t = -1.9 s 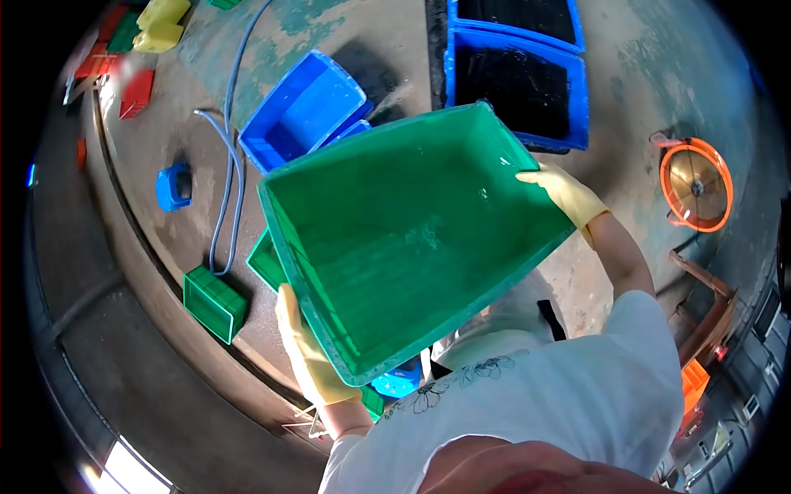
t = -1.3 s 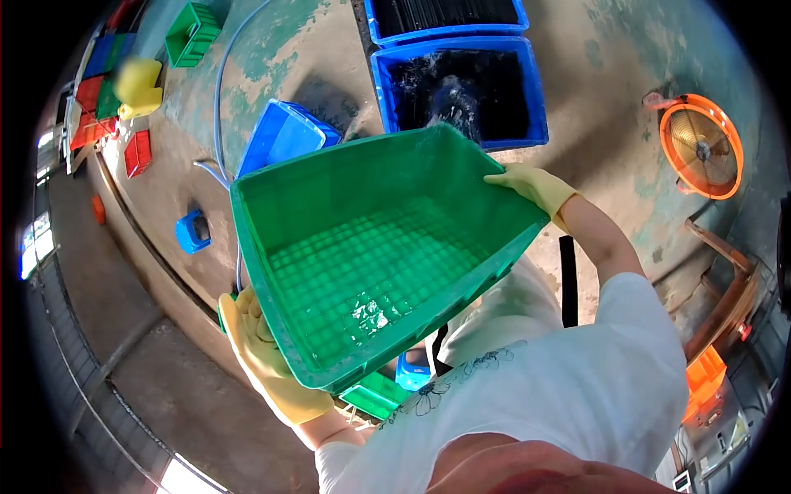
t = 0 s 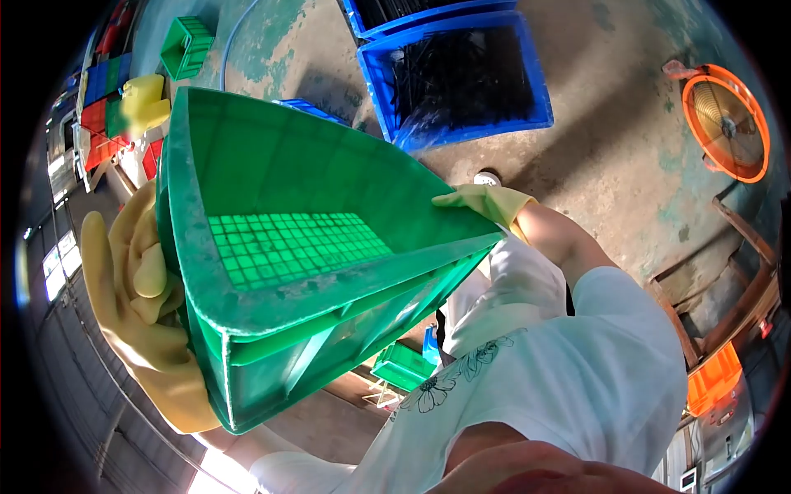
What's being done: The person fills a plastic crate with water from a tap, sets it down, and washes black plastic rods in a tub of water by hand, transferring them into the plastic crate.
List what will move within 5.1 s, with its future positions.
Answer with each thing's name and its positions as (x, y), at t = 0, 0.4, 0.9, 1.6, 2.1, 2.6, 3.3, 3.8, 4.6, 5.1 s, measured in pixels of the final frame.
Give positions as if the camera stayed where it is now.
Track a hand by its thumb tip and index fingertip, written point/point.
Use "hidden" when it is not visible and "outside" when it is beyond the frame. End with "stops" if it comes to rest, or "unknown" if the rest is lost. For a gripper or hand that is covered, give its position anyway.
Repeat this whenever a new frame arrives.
green plastic crate: (315, 253) (308, 265) (373, 325) (441, 413) (516, 399) (512, 391) (426, 435) (396, 436) (397, 419) (394, 413)
left hand: (154, 250)/(111, 200) (170, 324)/(161, 287) (318, 382)/(310, 365) (444, 422)/(462, 419) (539, 403)/(543, 403) (519, 404)/(529, 390) (437, 449)/(440, 440) (398, 447)/(401, 438) (389, 422)/(393, 420) (392, 414)/(392, 414)
right hand: (437, 197)/(428, 209) (429, 199)/(421, 214) (479, 252)/(470, 239) (521, 281)/(533, 278) (454, 223)/(466, 221) (388, 362)/(391, 356) (364, 328)/(363, 323) (324, 384)/(325, 379) (334, 389)/(335, 382) (328, 372)/(329, 368)

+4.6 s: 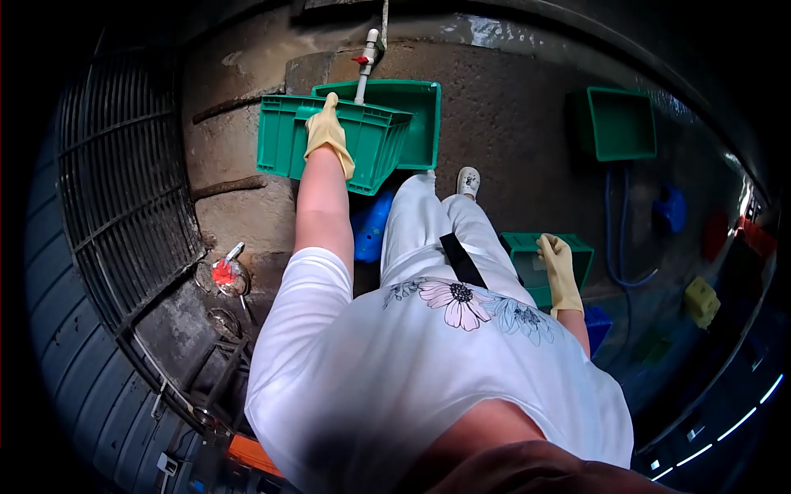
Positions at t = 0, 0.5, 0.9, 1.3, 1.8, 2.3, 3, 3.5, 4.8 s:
green plastic crate: (334, 142) (350, 137) (362, 141) (353, 155) (346, 173) (371, 209) (386, 200) (381, 198) (445, 451)
left hand: (333, 106)/(329, 107) (349, 130)/(343, 114) (375, 136)/(370, 161) (366, 178)/(365, 193) (354, 192)/(357, 201) (391, 243)/(395, 243) (400, 260)/(401, 259) (378, 264)/(379, 264) (485, 470)/(485, 459)
right hand: (543, 236)/(540, 236) (553, 248)/(551, 254) (557, 205)/(555, 207) (539, 197)/(539, 201) (489, 217)/(491, 218) (489, 219)/(495, 219) (408, 124)/(411, 105) (408, 111)/(417, 108) (367, 435)/(365, 429)

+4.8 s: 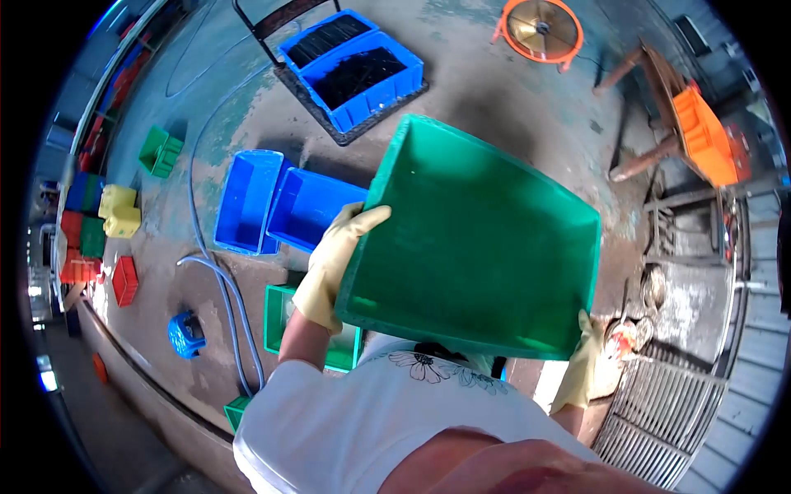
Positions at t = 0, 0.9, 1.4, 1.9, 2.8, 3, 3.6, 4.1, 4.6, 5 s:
green plastic crate: (476, 241) (333, 41) (324, 14) (332, 8) (319, 29) (318, 39) (356, 106) (477, 92) (572, 108) (590, 127)
left hand: (385, 218)/(386, 218) (231, 36)/(254, 34) outside outside outside/(241, 5) outside/(253, 14) (296, 156)/(304, 167) (447, 275)/(446, 295) (457, 245)/(448, 253) (470, 261)/(463, 285)
right hand: (585, 307)/(581, 313) (425, 47)/(425, 54) (388, 49)/(392, 58) (397, 66)/(400, 74) (380, 68)/(384, 79) (376, 75)/(384, 89) (410, 88)/(413, 95) (525, 87)/(525, 91) (598, 125)/(600, 133) (602, 140)/(602, 151)

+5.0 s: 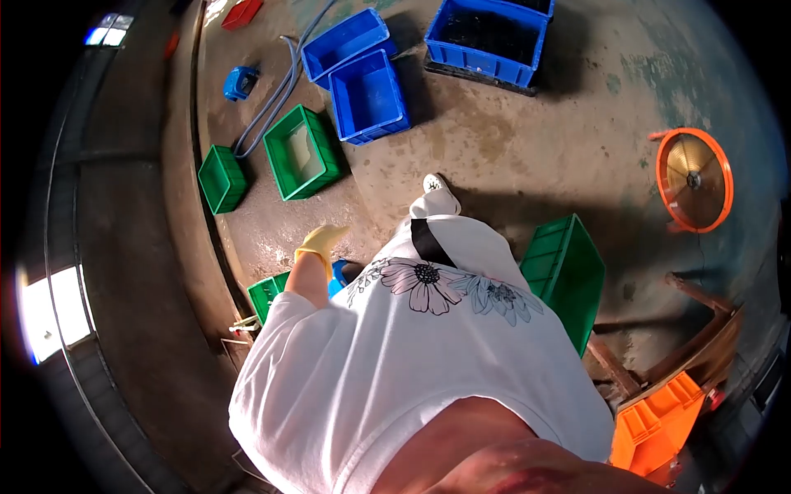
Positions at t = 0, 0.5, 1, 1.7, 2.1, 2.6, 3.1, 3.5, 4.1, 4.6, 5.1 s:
green plastic crate: (565, 278) (565, 294) (538, 268) hidden hidden hidden hidden (503, 254) stops
blue plastic tub: (487, 41) (487, 41) (487, 41) (487, 41) (487, 41) (487, 41) (487, 41) (487, 41) (487, 41) (484, 47) (480, 66)
left hand: (349, 230)/(338, 236) (355, 188)/(351, 191) (290, 219)/(287, 222) (319, 172)/(318, 183) (331, 149)/(330, 155) (315, 130)/(314, 145) (318, 135)/(319, 142) (317, 162)/(313, 170) (442, 44)/(440, 33) (449, 59)/(450, 47) (445, 85)/(446, 70)
right hand: (559, 297)/(553, 301) (546, 313)/(540, 317) (522, 244)/(515, 249) (487, 150)/(495, 163) (487, 60)/(489, 69) (478, 110)/(486, 122) (469, 107)/(476, 118) (444, 99)/(453, 107) (534, 67)/(544, 78) (534, 77)/(537, 84) (535, 101)/(538, 108)

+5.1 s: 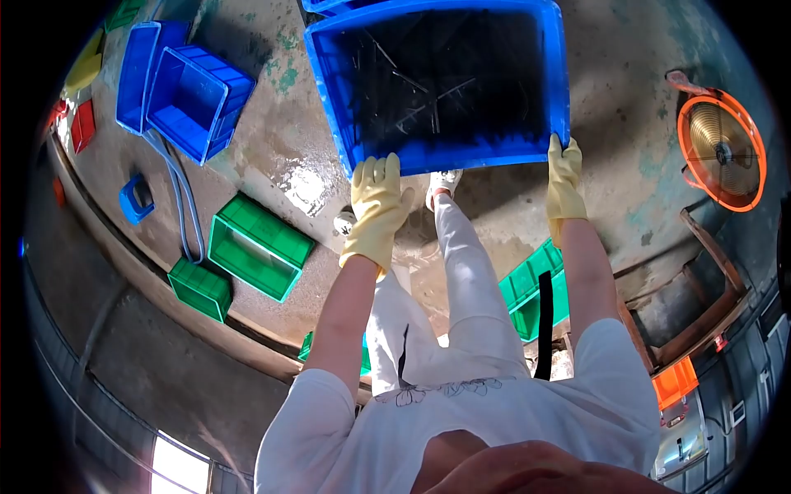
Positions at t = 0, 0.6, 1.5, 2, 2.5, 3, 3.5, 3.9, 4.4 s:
blue plastic tub: (441, 84) (457, 159) (465, 195) stops
bunch of black plastic rods: (435, 80) (435, 80) (435, 80) (435, 80) (435, 80) (462, 181) (463, 198) stops
left hand: (410, 189)/(397, 156) (428, 254)/(429, 227) (444, 273)/(442, 245) (443, 272)/(442, 246) (445, 253)/(421, 227) (457, 202)/(408, 196) (446, 213)/(403, 202) (451, 248)/(432, 228) (456, 254)/(441, 236)
right hand: (553, 133)/(555, 135) (559, 183)/(568, 184) (511, 202)/(527, 189) (502, 191)/(511, 184) (493, 187)/(517, 169) (496, 174)/(537, 165) (486, 193)/(502, 182) (553, 229)/(568, 217) (532, 277)/(535, 278)

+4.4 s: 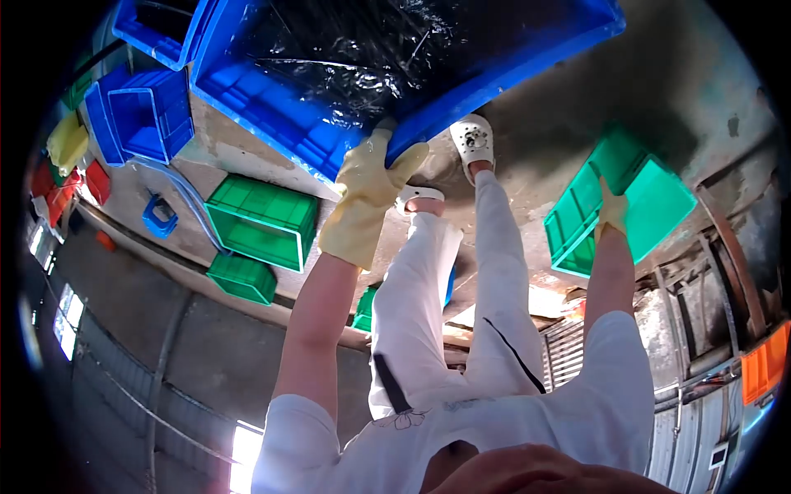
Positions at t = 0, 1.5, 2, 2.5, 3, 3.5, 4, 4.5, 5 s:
green plastic crate: (615, 204) (520, 245) (408, 292) (328, 211) stops
bunch of black plastic rods: (365, 47) (365, 47) (365, 47) (365, 47) (365, 47) (365, 47) (365, 47) (366, 17) (327, 41)
left hand: (417, 147)/(387, 126) (415, 330)/(410, 324) (431, 357)/(419, 349) (403, 316)/(407, 311) (433, 321)/(435, 317) (415, 317)/(410, 311) (364, 242)/(338, 220) (347, 31)/(301, 52) (347, 57)/(279, 73)
right hand: (600, 185)/(606, 186) (572, 295)/(568, 270) (408, 365)/(406, 362) (412, 302)/(409, 289) (506, 265)/(512, 255) (469, 285)/(474, 266) (418, 4)/outside outside (327, 31)/outside

